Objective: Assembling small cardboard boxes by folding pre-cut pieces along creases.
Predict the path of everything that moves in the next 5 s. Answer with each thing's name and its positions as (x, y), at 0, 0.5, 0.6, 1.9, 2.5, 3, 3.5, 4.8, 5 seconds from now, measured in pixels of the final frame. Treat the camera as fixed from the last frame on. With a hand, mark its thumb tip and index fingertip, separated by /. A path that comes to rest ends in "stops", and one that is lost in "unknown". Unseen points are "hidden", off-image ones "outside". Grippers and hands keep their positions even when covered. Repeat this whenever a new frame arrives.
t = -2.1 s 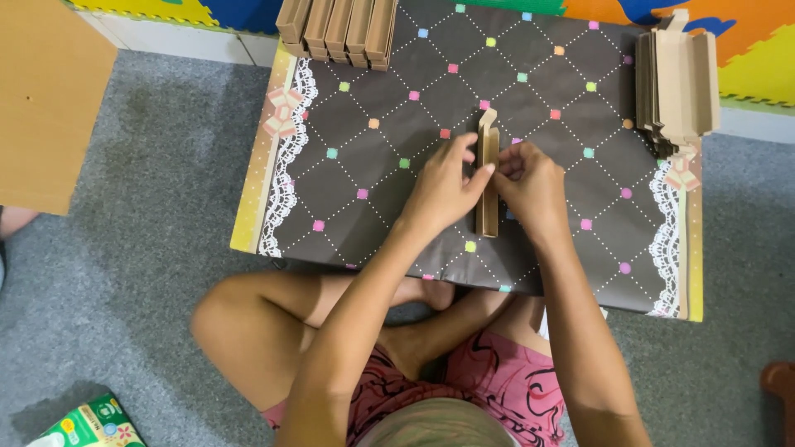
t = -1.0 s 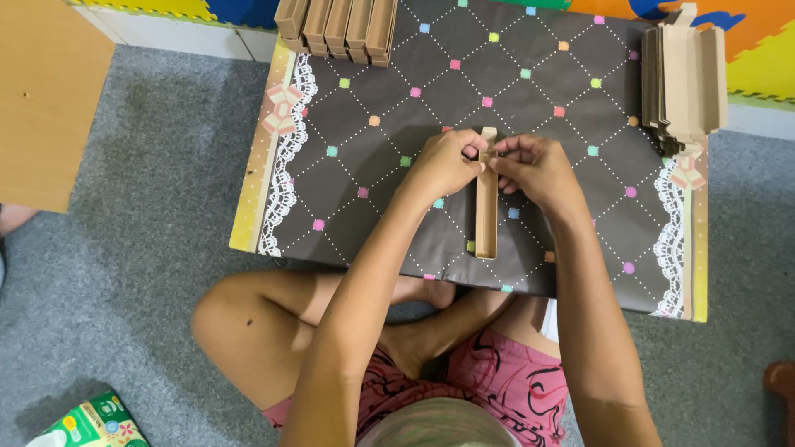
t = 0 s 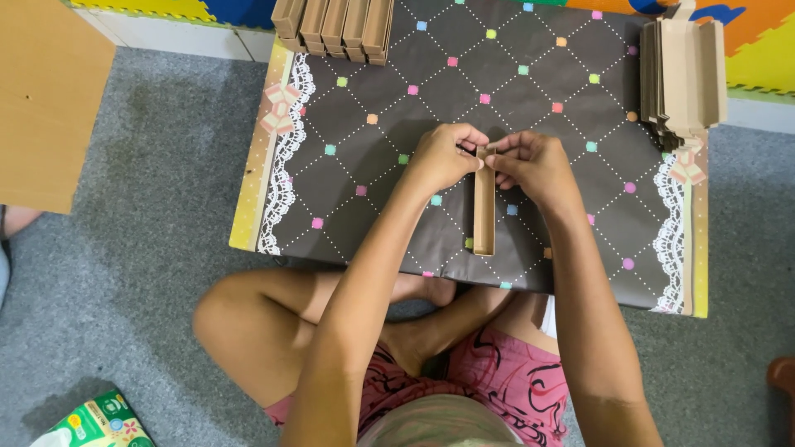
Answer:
narrow brown cardboard box: (484, 201) (477, 201) (476, 203) (475, 202) (482, 201) (491, 198) (492, 193) (492, 165) (488, 163)
left hand: (476, 164)/(483, 144) (477, 163)/(480, 128) (478, 163)/(484, 139) (478, 161)/(490, 145) (476, 157)/(492, 137) (476, 161)/(483, 141) (468, 153)/(473, 153) (475, 172)/(477, 169) (475, 172)/(477, 167)
right hand: (490, 162)/(495, 151) (491, 163)/(502, 140) (490, 163)/(501, 140) (493, 156)/(491, 154) (500, 148)/(492, 150) (494, 167)/(498, 157) (483, 211)/(481, 188) (489, 180)/(494, 176) (492, 171)/(493, 173)

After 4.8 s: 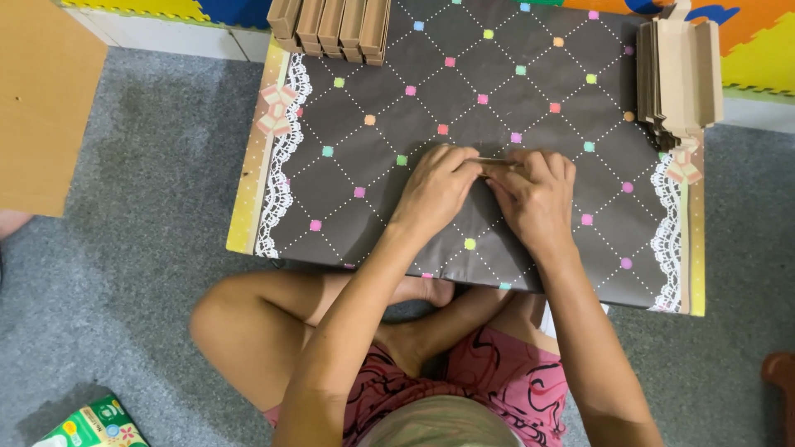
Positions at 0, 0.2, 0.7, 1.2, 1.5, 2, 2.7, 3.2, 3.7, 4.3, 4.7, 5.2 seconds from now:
narrow brown cardboard box: (492, 166) (488, 165) (471, 163) (458, 163) (451, 161) (486, 147) (509, 164) (496, 172) (493, 171) (480, 169) (459, 169) (456, 166)
left hand: (475, 173)/(477, 171) (475, 174)/(477, 169) (478, 175)/(480, 171) (479, 179)/(484, 176) (473, 179)/(483, 174) (468, 180)/(476, 185) (470, 194)/(470, 188) (471, 179)/(474, 178) (474, 175)/(476, 173) (481, 181)/(485, 180) stops
right hand: (489, 182)/(494, 178) (492, 173)/(493, 174) (489, 180)/(493, 178) (490, 187)/(498, 181) (511, 194)/(504, 173) (487, 208)/(487, 193) (493, 187)/(498, 182) (502, 183)/(504, 180) (502, 183)/(505, 179) (492, 190)/(496, 184) (495, 187)/(499, 184) (493, 194)/(500, 177)

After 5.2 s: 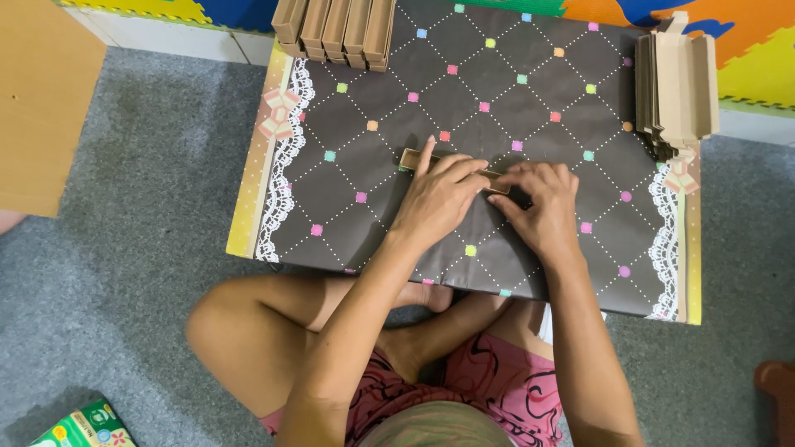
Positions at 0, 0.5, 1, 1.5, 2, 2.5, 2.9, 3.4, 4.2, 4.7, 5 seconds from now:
narrow brown cardboard box: (456, 173) (453, 175) (463, 185) (484, 185) (468, 178) (385, 72) outside outside outside outside outside
left hand: (478, 186)/(485, 185) (482, 191)/(485, 186) (488, 202)/(491, 197) (482, 194)/(476, 180) (441, 191)/(444, 161) (355, 120)/(357, 119) (320, 34)/(316, 23) (313, 21)/(314, 23) (332, 19)/(310, 14) (535, 111)/(542, 106) (630, 115)/(642, 113)
right hand: (493, 201)/(500, 184) (494, 200)/(514, 188) (500, 190)/(500, 184) (507, 185)/(509, 182) (502, 195)/(507, 187) (510, 181)/(518, 162) (507, 185)/(511, 172) (501, 187)/(504, 177) (499, 188)/(502, 179) (573, 171)/(581, 165) (673, 115)/(677, 109)

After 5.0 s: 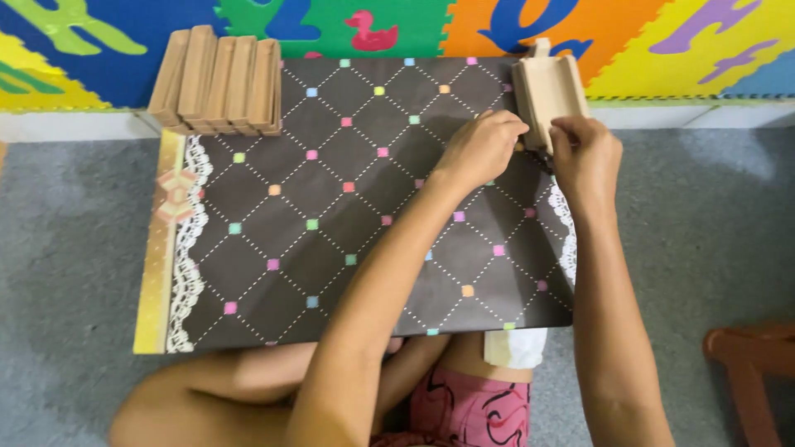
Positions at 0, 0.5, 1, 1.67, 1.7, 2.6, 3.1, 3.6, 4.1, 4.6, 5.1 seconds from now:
flat pre-cut cardboard box blank: (553, 97) (554, 92) (554, 91) (553, 91) (553, 91) (553, 91) (552, 90) (554, 91) (558, 91) (588, 56) (405, 177)
left hand: (514, 137)/(525, 133) (513, 139)/(543, 106) (507, 138)/(543, 100) (502, 142)/(538, 113) (503, 142)/(537, 114) (500, 144)/(535, 117) (495, 145)/(530, 119) (507, 144)/(530, 122) (519, 127)/(531, 126) (508, 131)/(539, 105) (370, 224)/(364, 190)
right hand: (552, 131)/(555, 124) (528, 132)/(534, 131) (528, 137)/(535, 133) (535, 136)/(537, 127) (535, 136)/(537, 127) (534, 136)/(537, 127) (532, 138)/(535, 131) (536, 130)/(537, 128) (536, 142)/(536, 131) (616, 97)/(607, 97) (448, 211)/(441, 208)

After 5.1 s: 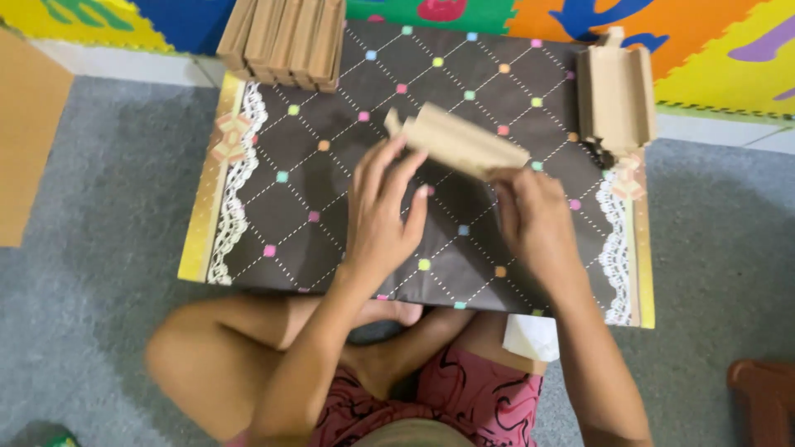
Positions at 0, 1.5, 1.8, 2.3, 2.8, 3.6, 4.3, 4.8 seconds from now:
flat pre-cut cardboard box blank: (465, 144) (436, 211) stops
left hand: (422, 187)/(425, 149) (424, 230)/(427, 226) (420, 244)/(424, 219) (436, 259)/(433, 223) (422, 226)/(419, 223) (426, 230)/(434, 207) (435, 246)/(435, 210) (436, 247)/(437, 208)
right hand: (500, 186)/(494, 181) (435, 232)/(428, 223) (431, 258)/(437, 222) (444, 253)/(445, 219) (460, 225)/(469, 219) (455, 240)/(443, 208) (443, 242)/(453, 205) (443, 241)/(448, 206)

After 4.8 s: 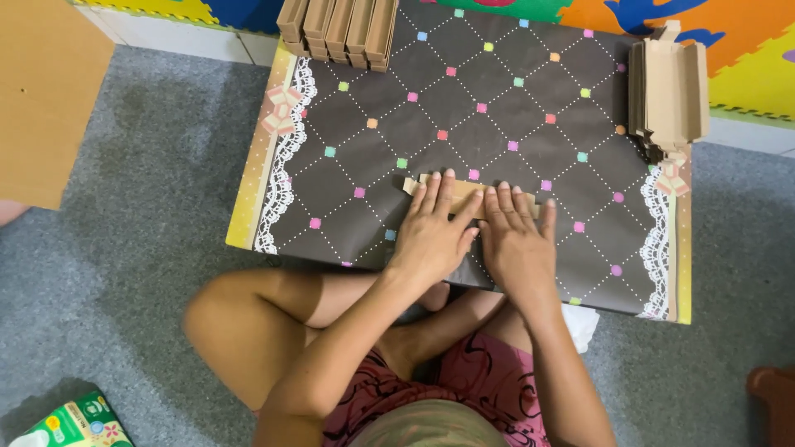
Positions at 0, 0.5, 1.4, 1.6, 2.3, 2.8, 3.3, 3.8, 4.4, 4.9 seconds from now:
flat pre-cut cardboard box blank: (477, 199) (478, 201) (478, 197) (477, 196) (480, 179) (476, 175) (477, 177) (476, 175) (482, 180) (484, 181)
left hand: (475, 230)/(478, 192) (451, 216)/(456, 193) (448, 192)/(441, 194) (446, 192)/(441, 195) (449, 199)/(454, 180) (446, 183)/(450, 158) (461, 186)/(464, 182) (467, 219)/(459, 178) (472, 220)/(475, 180) (482, 218)/(463, 176)
right hand: (482, 225)/(490, 191) (494, 226)/(505, 204) (500, 206)/(505, 192) (501, 206)/(507, 188) (497, 202)/(499, 195) (495, 182)/(504, 166) (470, 207)/(470, 176) (481, 203)/(494, 171) (481, 210)/(486, 184) (488, 206)/(512, 175)

